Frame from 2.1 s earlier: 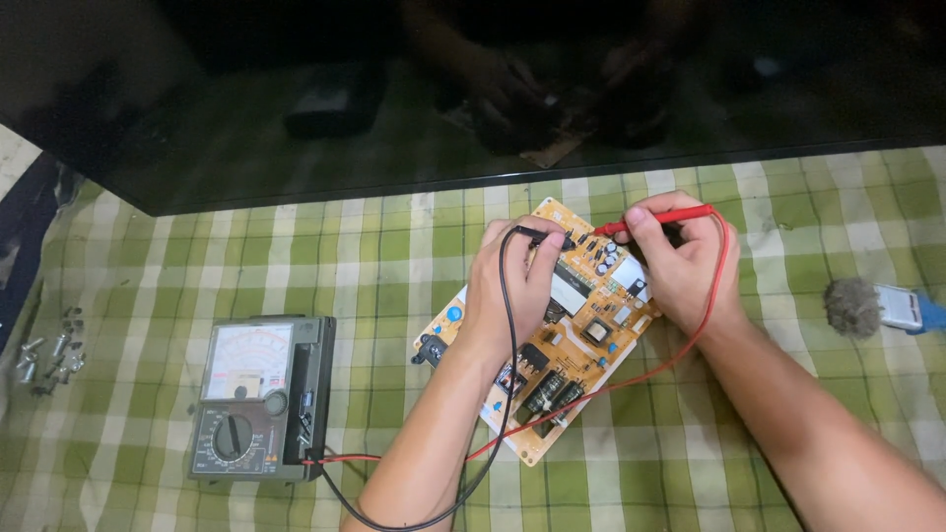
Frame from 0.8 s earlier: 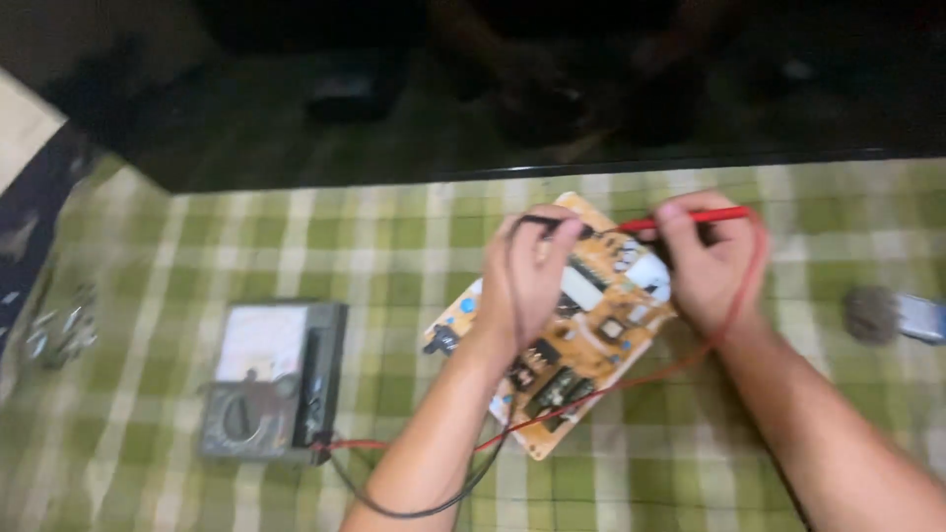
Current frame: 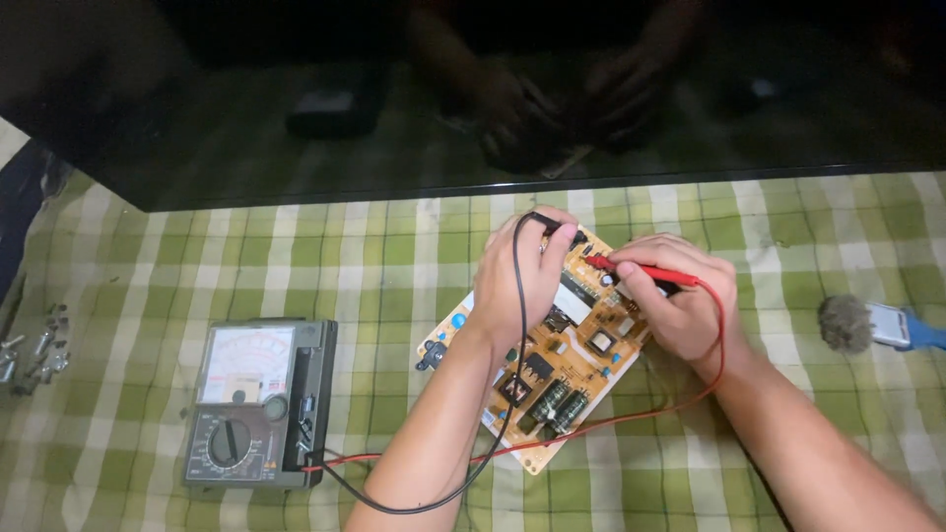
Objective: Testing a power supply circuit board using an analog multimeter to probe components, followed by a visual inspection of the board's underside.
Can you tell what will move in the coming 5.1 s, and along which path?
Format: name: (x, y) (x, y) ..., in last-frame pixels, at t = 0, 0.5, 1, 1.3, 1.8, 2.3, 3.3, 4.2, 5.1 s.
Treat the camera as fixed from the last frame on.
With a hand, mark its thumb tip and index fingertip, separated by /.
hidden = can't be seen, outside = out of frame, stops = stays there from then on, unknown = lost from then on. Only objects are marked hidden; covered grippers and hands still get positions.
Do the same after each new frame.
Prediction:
red multimeter probe: (643, 270) (640, 268) (641, 267) (646, 264) (677, 245) (671, 246) (674, 251) (669, 238) (664, 251)
black multimeter probe: (559, 226) (562, 230) (560, 227) (556, 229) (553, 220) (565, 235) (573, 243) stops
left hand: (572, 225)/(574, 223) (569, 226)/(574, 227) (564, 225)/(570, 224) (564, 226)/(569, 224) (564, 220)/(570, 218) (574, 233)/(575, 238) (583, 241)/(584, 245) (581, 245)/(586, 242) (592, 240)/(593, 234)
right hand: (622, 260)/(612, 264) (620, 257)/(614, 262) (622, 254)/(616, 260) (626, 253)/(620, 259) (660, 230)/(655, 240) (653, 233)/(637, 243) (661, 231)/(645, 254) (662, 221)/(659, 233) (648, 233)/(636, 253)

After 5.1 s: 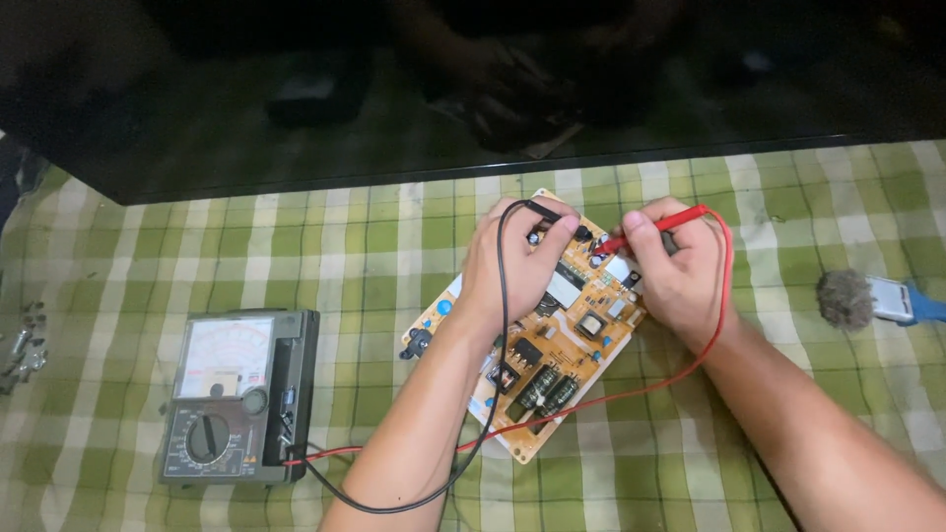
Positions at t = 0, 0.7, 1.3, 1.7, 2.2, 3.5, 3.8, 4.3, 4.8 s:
red multimeter probe: (650, 229) (662, 226) (630, 238) (628, 245) (638, 246) (650, 229) (687, 226) (665, 237) (658, 236)
black multimeter probe: (559, 220) (554, 220) (468, 188) (478, 193) (480, 193) (473, 191) (476, 192) (528, 206) (575, 249)
left hand: (575, 220)/(576, 213) (568, 223)/(570, 216) (469, 181)/(486, 180) (482, 187)/(495, 187) (485, 189)/(498, 190) (469, 180)/(493, 191) (475, 181)/(496, 192) (551, 202)/(555, 205) (589, 255)/(591, 249)
right hand: (633, 211)/(622, 232) (645, 211)/(636, 231) (605, 234)/(601, 228) (603, 235)/(597, 248) (609, 232)/(609, 252) (636, 213)/(618, 226) (668, 196)/(647, 232) (636, 211)/(631, 250) (631, 216)/(635, 255)

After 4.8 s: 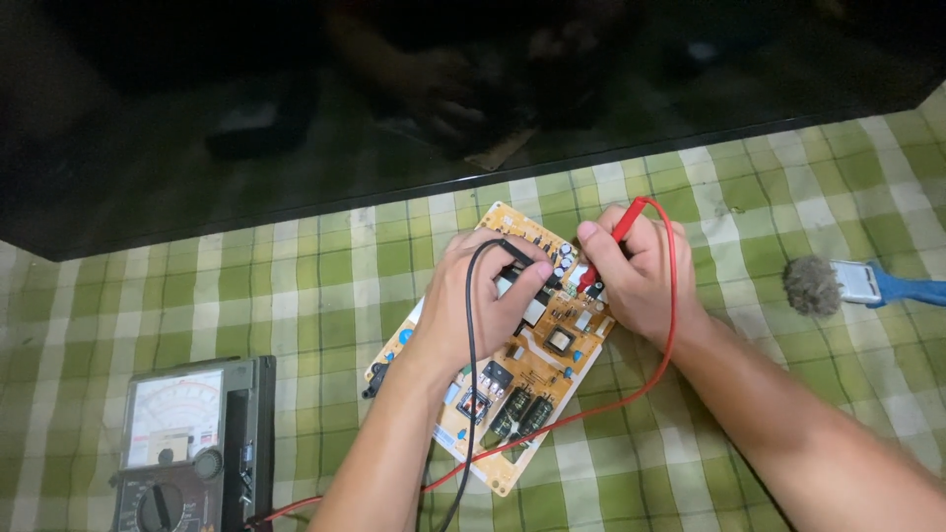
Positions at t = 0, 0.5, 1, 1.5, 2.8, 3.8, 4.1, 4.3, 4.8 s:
red multimeter probe: (612, 241) (612, 238) (623, 231) (618, 239) (617, 252) (603, 249) stops
black multimeter probe: (529, 263) (531, 263) (523, 259) (531, 258) (531, 263) (514, 251) (516, 251) (515, 251) (530, 262)
left hand: (544, 268)/(546, 261) (544, 265)/(544, 261) (537, 267)/(541, 267) (552, 265)/(549, 253) (550, 264)/(548, 264) (521, 255)/(529, 263) (522, 255)/(530, 262) (520, 253)/(528, 262) (542, 270)/(518, 292)
right hand: (583, 223)/(592, 263) (584, 218)/(590, 259) (602, 214)/(600, 243) (589, 220)/(592, 257) (585, 228)/(588, 268) (581, 231)/(591, 272) (586, 230)/(590, 268) (583, 242)/(592, 273) (582, 237)/(593, 269)

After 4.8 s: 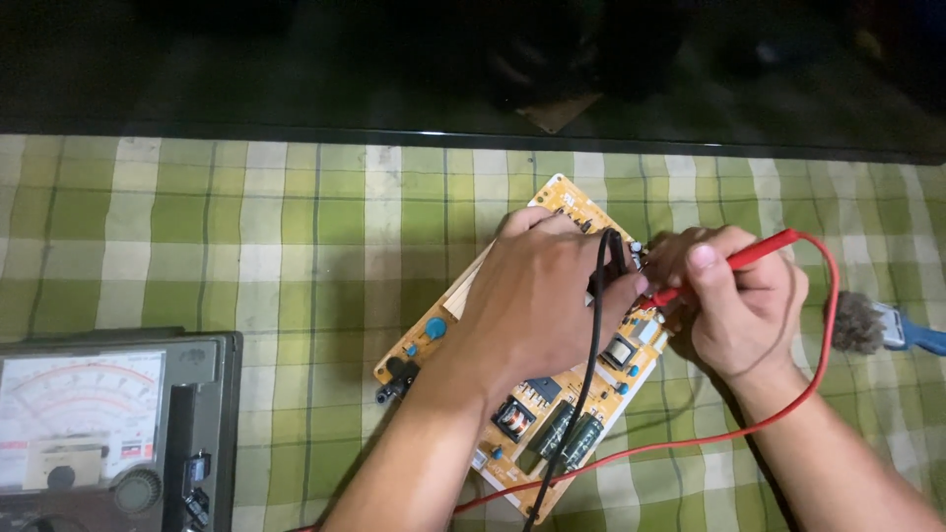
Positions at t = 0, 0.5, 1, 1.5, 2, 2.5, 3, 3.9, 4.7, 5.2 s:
red multimeter probe: (720, 269) (707, 267) (652, 280) (696, 248) (680, 288) (683, 279) (678, 275) (568, 320) (589, 519) (589, 519)
black multimeter probe: (621, 263) (623, 269) (613, 271) (612, 258) (626, 271) (620, 267) (617, 260) (538, 186) (533, 266) hidden
left hand: (645, 277)/(590, 294) (644, 283)/(607, 302) (641, 296)/(621, 278) (640, 277)/(627, 280) (653, 280)/(638, 280) (649, 287)/(629, 277) (645, 285)/(621, 279) (534, 156)/(538, 173) (562, 264)/(579, 306) unknown
right hand: (699, 246)/(687, 283) (695, 247)/(679, 288) (652, 240)/(638, 282) (689, 237)/(670, 261) (691, 289)/(681, 314) (661, 287)/(650, 303) (654, 275)/(649, 298) (672, 391)/(634, 337) (849, 313)/(841, 269) (644, 309)/(667, 282)

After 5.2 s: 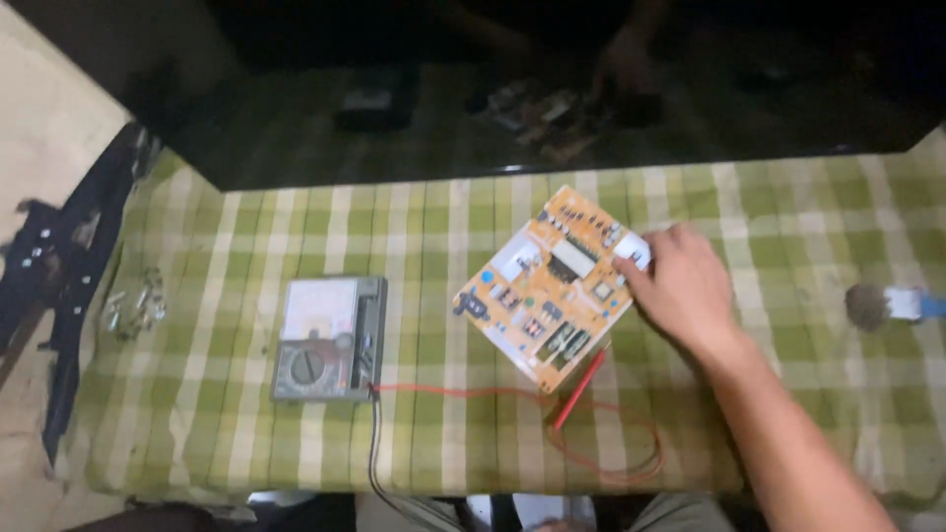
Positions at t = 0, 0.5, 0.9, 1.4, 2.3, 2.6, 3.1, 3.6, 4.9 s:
orange and green power supply circuit board: (553, 285) (553, 313) (556, 299) (582, 310) (584, 203) (592, 204) (582, 206) (572, 206) (571, 211)
right hand: (621, 262)/(643, 248) (639, 277)/(657, 268) (635, 274)/(651, 271) (657, 297)/(648, 274) (679, 239)/(650, 209) (677, 239)/(650, 218) (669, 243)/(644, 247) (664, 243)/(641, 244) (672, 248)/(639, 236)

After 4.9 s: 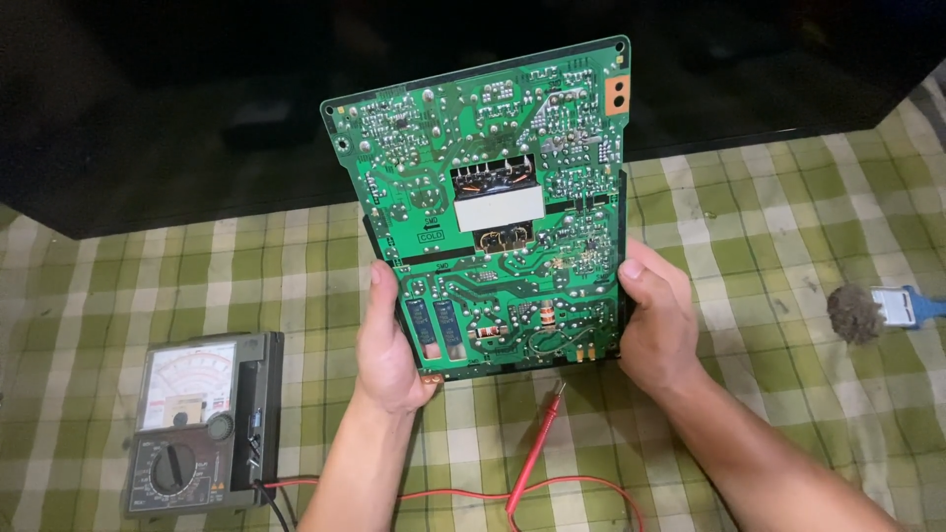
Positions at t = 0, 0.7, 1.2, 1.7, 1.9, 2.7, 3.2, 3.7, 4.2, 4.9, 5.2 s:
orange and green power supply circuit board: (491, 225) (490, 224) (488, 223) (493, 225) (493, 224) (498, 223) (511, 220) (511, 218) (498, 223) stops
left hand: (383, 253)/(439, 226) (382, 253)/(438, 223) (381, 253)/(436, 223) (391, 259)/(440, 228) (392, 255)/(441, 226) (398, 256)/(450, 238) (405, 261)/(461, 282) (405, 259)/(464, 266) (399, 256)/(449, 261) (398, 248)/(449, 244) (398, 258)/(446, 265)
right hand: (619, 265)/(577, 251) (620, 267)/(577, 252) (619, 268)/(577, 248) (617, 259)/(575, 237) (617, 261)/(577, 242) (615, 256)/(580, 250) (638, 254)/(596, 251) (640, 252)/(586, 253) (613, 261)/(585, 257) stops

